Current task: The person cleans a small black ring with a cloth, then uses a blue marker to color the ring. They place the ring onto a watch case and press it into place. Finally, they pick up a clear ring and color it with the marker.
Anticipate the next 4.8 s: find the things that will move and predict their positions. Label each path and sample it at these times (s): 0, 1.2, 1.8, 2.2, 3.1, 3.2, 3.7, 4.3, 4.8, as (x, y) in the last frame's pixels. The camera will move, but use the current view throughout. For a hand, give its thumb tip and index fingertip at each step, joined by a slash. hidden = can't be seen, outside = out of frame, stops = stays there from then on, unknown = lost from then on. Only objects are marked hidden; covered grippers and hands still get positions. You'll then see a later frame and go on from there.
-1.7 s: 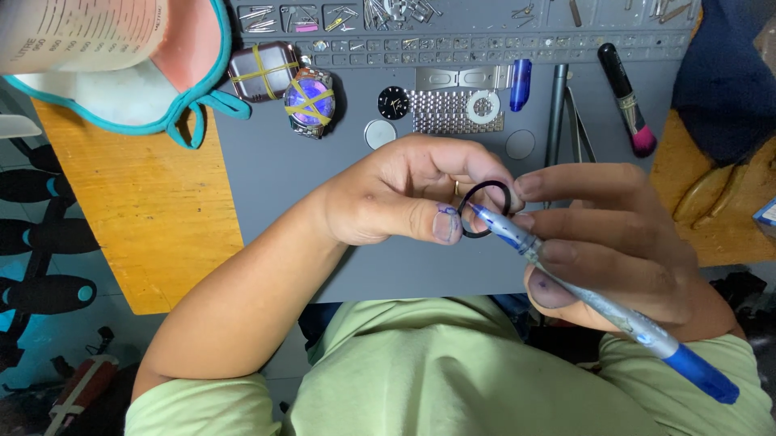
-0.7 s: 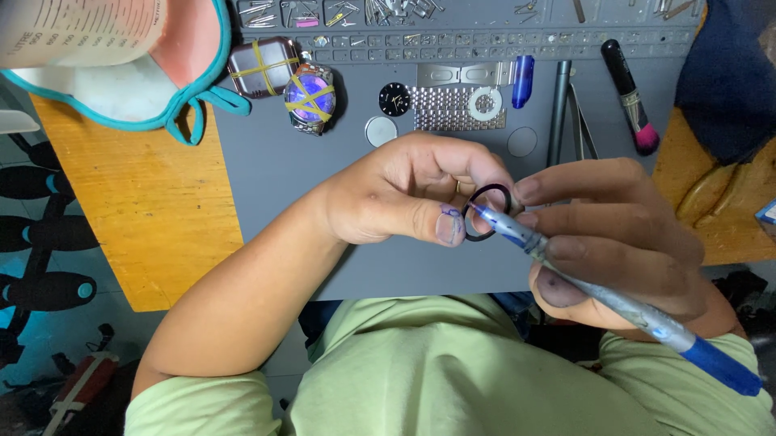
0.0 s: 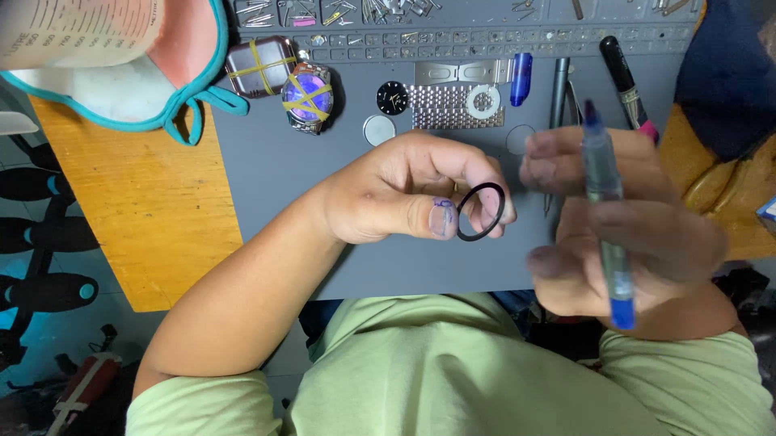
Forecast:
blue and gray marker: (609, 218) (656, 234) (622, 282) (605, 279) (611, 280) (608, 292) (613, 280) (561, 212) (564, 212)
left hand: (452, 232)/(490, 216) (445, 238)/(502, 208) (441, 232)/(496, 193) (442, 231)/(491, 189) (448, 231)/(494, 194) (444, 233)/(495, 193) (447, 232)/(493, 196) (445, 232)/(496, 213) (452, 227)/(507, 184)
right hand: (524, 250)/(595, 212) (561, 218)/(659, 185) (530, 255)/(559, 231) (512, 264)/(546, 233) (520, 266)/(548, 235) (518, 267)/(544, 246) (520, 264)/(547, 239) (472, 266)/(534, 192) (476, 229)/(542, 187)

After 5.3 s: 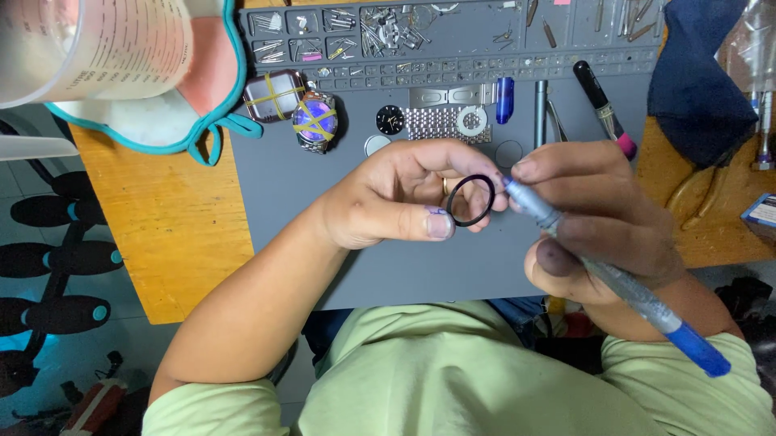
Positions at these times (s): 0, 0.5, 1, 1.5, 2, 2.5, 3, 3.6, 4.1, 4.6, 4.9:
small black ring: (470, 200) (469, 201) (467, 199) (468, 197) (467, 197) (468, 196) (467, 197) (469, 198) (468, 199) (453, 202) (465, 223)
blue and gray marker: (612, 275) (588, 280) (578, 280) (585, 272) (580, 278) (582, 268) (580, 278) (576, 277) (585, 277) (623, 239) (550, 221)
left hand: (443, 232)/(489, 187) (438, 234)/(484, 186) (439, 229)/(479, 188) (439, 226)/(478, 186) (436, 226)/(476, 190) (439, 225)/(479, 188) (436, 226)/(474, 191) (438, 227)/(480, 190) (439, 226)/(475, 193) (418, 210)/(478, 208) (429, 228)/(495, 209)
right hand: (534, 246)/(553, 231) (510, 257)/(530, 241) (501, 261)/(519, 241) (505, 253)/(529, 231) (499, 264)/(518, 244) (501, 249)/(526, 229) (498, 261)/(517, 242) (501, 262)/(520, 242) (505, 257)/(531, 238) (570, 206)/(599, 214) (466, 267)/(526, 220)

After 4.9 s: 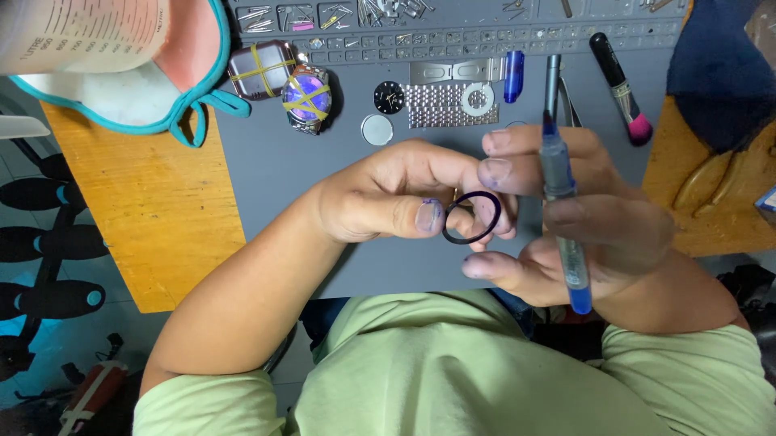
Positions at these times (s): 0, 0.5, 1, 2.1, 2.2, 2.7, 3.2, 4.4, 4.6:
small black ring: (472, 217) (475, 213) (473, 198) stops
blue and gray marker: (565, 216) (557, 215) (627, 275) (597, 279) (600, 273) (600, 273) (591, 282) (599, 274) (604, 283)
left hand: (433, 223)/(504, 201) (438, 235)/(503, 200) (439, 225)/(497, 191) (441, 225)/(491, 188) (445, 220)/(498, 185) (444, 224)/(492, 186) stops
right hand: (470, 263)/(541, 216) (468, 237)/(530, 217) (532, 235)/(577, 230) (504, 256)/(529, 230) (508, 253)/(535, 225) (511, 258)/(534, 227) (503, 260)/(526, 239) (512, 254)/(535, 230) (510, 258)/(533, 238)

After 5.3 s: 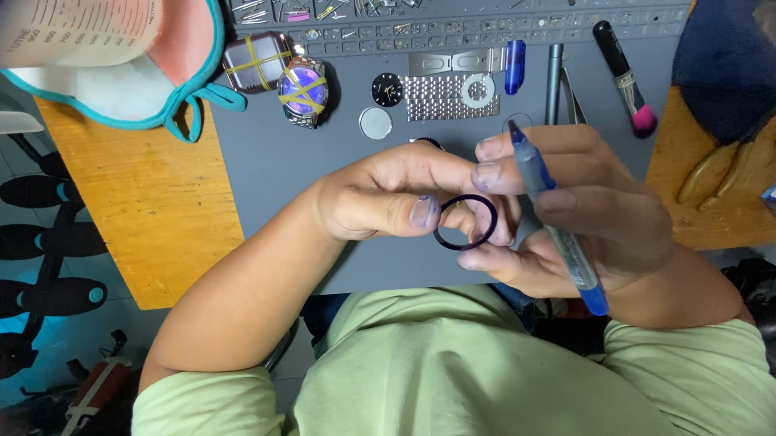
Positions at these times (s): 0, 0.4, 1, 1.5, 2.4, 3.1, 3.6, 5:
small black ring: (466, 222) (464, 221) (472, 191) (470, 191) (473, 215) (482, 203) (463, 206) (466, 207)
blue and gray marker: (558, 219) (573, 221) (598, 277) (582, 270) (535, 231) (550, 217) (628, 285) (598, 276)
left hand: (425, 222)/(491, 227) (423, 223)/(492, 228) (436, 220)/(495, 176) (438, 224)/(490, 176) (442, 230)/(482, 217) (443, 232)/(499, 195) (424, 222)/(490, 211) (426, 230)/(475, 206)
right hand: (465, 255)/(535, 204) (473, 256)/(542, 213) (509, 255)/(539, 236) (499, 247)/(522, 230) (453, 235)/(516, 216) (451, 236)/(521, 199) (530, 258)/(555, 244) (505, 247)/(529, 224)

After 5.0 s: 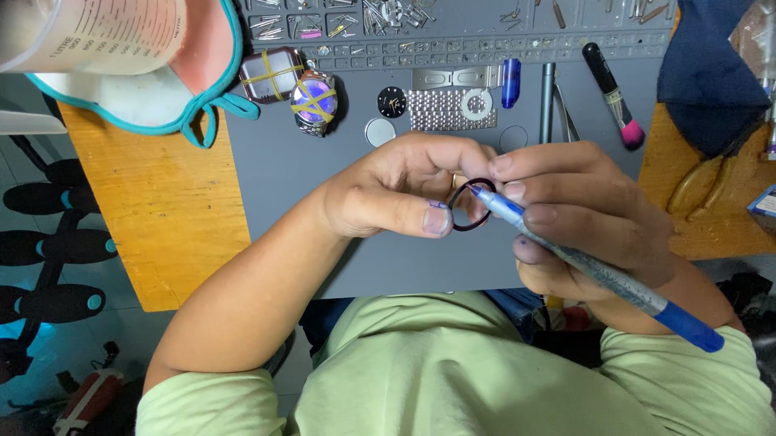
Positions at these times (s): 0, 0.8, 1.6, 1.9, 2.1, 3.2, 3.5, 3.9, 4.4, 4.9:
blue and gray marker: (594, 266) (586, 279) (626, 263) (609, 267) (591, 271) (562, 211) (561, 210) (639, 253) (609, 262) (598, 269)
left hand: (435, 224)/(480, 203) (435, 229)/(477, 209) (440, 226)/(483, 211) (437, 229)/(482, 208) (436, 227)/(478, 208) (431, 234)/(508, 205) (440, 238)/(508, 205) (457, 233)/(508, 192) (446, 227)/(493, 188) (450, 231)/(501, 192)
right hand: (508, 242)/(530, 219) (499, 262)/(518, 243) (536, 237)/(556, 217) (513, 248)/(536, 225) (503, 247)/(521, 226) (464, 246)/(533, 193) (458, 242)/(534, 190) (587, 264)/(595, 222) (513, 233)/(541, 210) (506, 248)/(530, 226)

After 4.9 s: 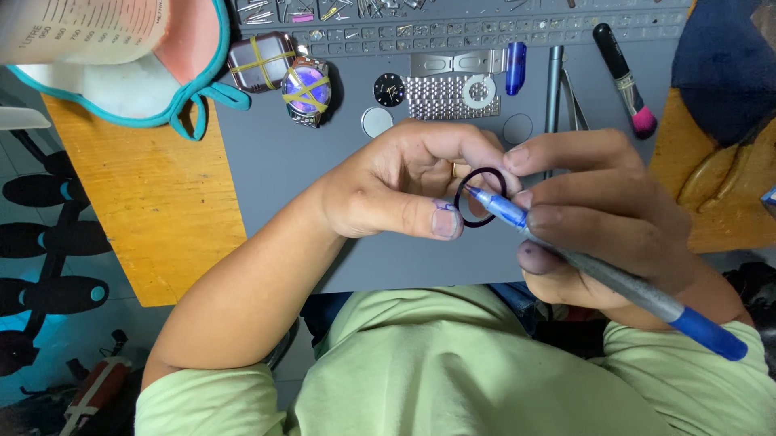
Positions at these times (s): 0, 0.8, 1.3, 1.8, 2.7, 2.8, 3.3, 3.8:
small black ring: (480, 196) (480, 195) (480, 195) (481, 198) (484, 198) (477, 206) (465, 213) (422, 178)
blue and gray marker: (605, 270) (610, 261) (605, 264) (612, 272) (661, 244) (676, 219) (648, 219) hidden
left hand: (449, 230)/(503, 189) (451, 227)/(503, 184) (448, 228)/(502, 187) (447, 231)/(497, 189) (449, 231)/(510, 186) (438, 240)/(505, 194) (424, 244)/(496, 205) (403, 204)/(408, 157)
right hand: (508, 246)/(534, 225) (515, 235)/(543, 211) (513, 239)/(532, 219) (514, 251)/(538, 232) (576, 206)/(598, 203) (602, 195)/(641, 183) (574, 218)/(621, 196) (669, 177)/(648, 148)

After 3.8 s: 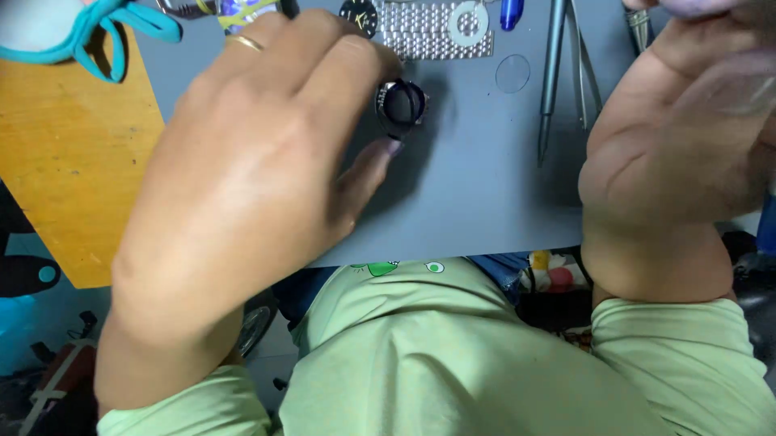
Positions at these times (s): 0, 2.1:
left hand: (374, 146)/(377, 75) (400, 129)/(401, 87)
right hand: (735, 87)/(715, 42) (548, 165)/(579, 67)

